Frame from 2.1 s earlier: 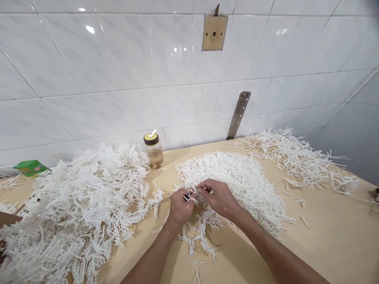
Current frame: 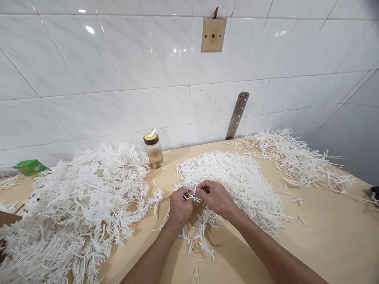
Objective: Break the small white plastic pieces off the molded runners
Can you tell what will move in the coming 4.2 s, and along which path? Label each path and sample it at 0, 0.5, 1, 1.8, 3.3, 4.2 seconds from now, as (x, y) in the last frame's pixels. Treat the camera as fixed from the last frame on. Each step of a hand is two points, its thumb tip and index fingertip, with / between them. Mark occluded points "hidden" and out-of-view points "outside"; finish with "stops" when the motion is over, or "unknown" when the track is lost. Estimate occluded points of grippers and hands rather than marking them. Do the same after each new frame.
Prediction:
left hand: (192, 194)/(195, 195) (195, 195)/(196, 199) (197, 192)/(196, 198) (195, 187)/(192, 193) stops
right hand: (199, 190)/(197, 192) (209, 184)/(205, 188) (201, 187)/(193, 185) (209, 178)/(209, 179) (197, 186)/(197, 188) (202, 189)/(201, 193)

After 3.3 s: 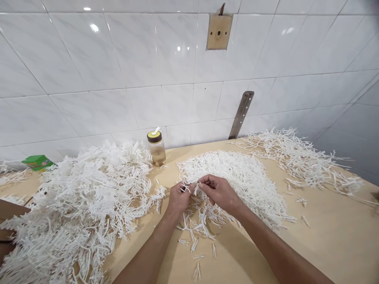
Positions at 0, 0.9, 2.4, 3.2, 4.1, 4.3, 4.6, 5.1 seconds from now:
right hand: (200, 184)/(199, 185) (204, 187)/(203, 191) (199, 185)/(200, 188) (212, 174)/(212, 178) (199, 187)/(199, 190) (201, 188)/(200, 191) (201, 187)/(200, 189) (202, 185)/(200, 187)

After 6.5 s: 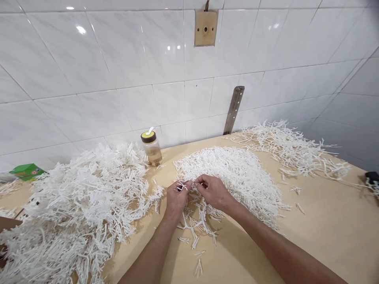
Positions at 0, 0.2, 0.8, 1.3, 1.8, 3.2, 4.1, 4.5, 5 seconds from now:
white branched plastic runner: (198, 207) (198, 207) (198, 208) (199, 209) (193, 204) (197, 206) (194, 205) (194, 205) (188, 206)
left hand: (193, 180)/(191, 188) (193, 180)/(191, 187) (193, 183)/(193, 187) (191, 183)/(192, 188) (186, 179)/(186, 186) (187, 180)/(186, 187) (190, 180)/(189, 185) (192, 181)/(189, 186) (183, 175)/(183, 180)
right hand: (197, 185)/(195, 187) (197, 185)/(195, 187) (197, 186)/(196, 189) (195, 188)/(195, 191) (202, 180)/(202, 182) (198, 184)/(198, 187) (188, 189)/(195, 195) (195, 190)/(196, 195) (197, 179)/(201, 183)

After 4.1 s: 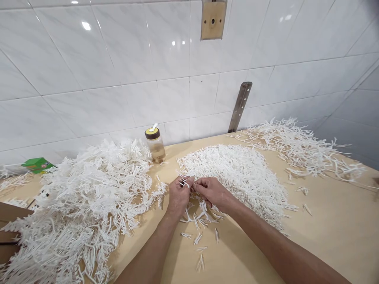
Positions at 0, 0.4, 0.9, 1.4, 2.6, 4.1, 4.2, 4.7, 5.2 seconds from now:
white branched plastic runner: (197, 202) (197, 202) (191, 203) (187, 202) (202, 197) (195, 186) (193, 187) (301, 121) hidden
left hand: (193, 177)/(192, 182) (196, 177)/(192, 183) (187, 172)/(186, 176) (180, 169)/(178, 173) (186, 171)/(187, 173) unknown
right hand: (192, 185)/(198, 192) (198, 187)/(200, 192) (200, 176)/(205, 180) (207, 197)/(193, 194) (202, 178)/(199, 173) (201, 181)/(198, 187) (200, 184)/(197, 189) (276, 129)/(274, 133) (213, 166)/(212, 165)

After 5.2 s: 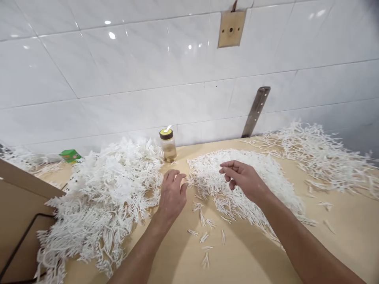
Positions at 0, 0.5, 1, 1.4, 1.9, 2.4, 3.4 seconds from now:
white plastic runner with leafy sprigs: hidden hidden hidden (161, 177) (169, 180) (181, 188) (176, 196)
left hand: (188, 183)/(189, 177) (166, 184)/(167, 180) (163, 173)/(163, 178) (164, 172)/(165, 174) (175, 170)/(178, 174) (174, 178)/(176, 172) (157, 173)/(159, 170)
right hand: (223, 169)/(222, 168) (180, 260)/(165, 237) (188, 199)/(183, 185) (165, 192)/(162, 186) (192, 174)/(190, 168) (185, 182)/(184, 181) (198, 168)/(198, 168)

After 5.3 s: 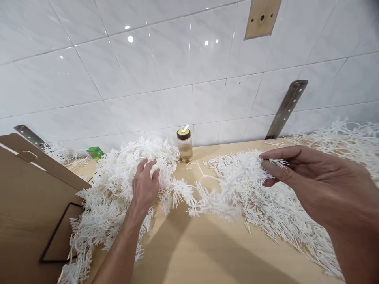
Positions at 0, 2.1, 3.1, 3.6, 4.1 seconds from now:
white plastic sprig cluster: (176, 192) (176, 192) (191, 183) (198, 193) (170, 177)
left hand: (157, 170)/(157, 160) (187, 195)/(176, 204) (178, 175)/(175, 185) (190, 195)/(194, 177) (155, 172)/(162, 163)
right hand: (263, 162)/(264, 157) (250, 178)/(250, 188) unknown

